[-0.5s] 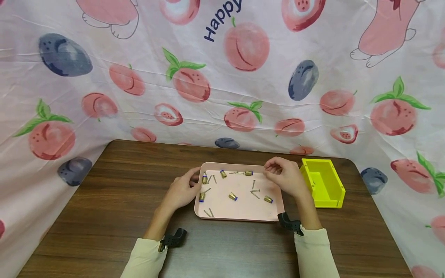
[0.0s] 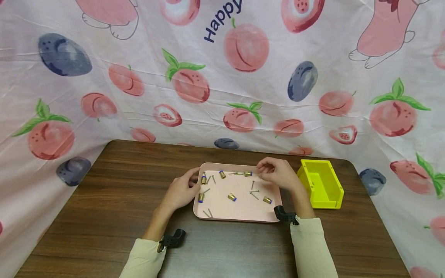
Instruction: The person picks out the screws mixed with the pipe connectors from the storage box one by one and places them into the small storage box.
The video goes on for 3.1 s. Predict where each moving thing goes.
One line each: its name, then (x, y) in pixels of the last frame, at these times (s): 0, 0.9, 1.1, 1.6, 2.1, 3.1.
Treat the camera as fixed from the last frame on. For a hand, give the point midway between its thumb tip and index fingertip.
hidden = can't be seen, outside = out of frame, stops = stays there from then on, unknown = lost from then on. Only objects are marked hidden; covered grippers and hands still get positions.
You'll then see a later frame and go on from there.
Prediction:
right hand: (251, 171) (245, 177) (245, 178) (246, 180) stops

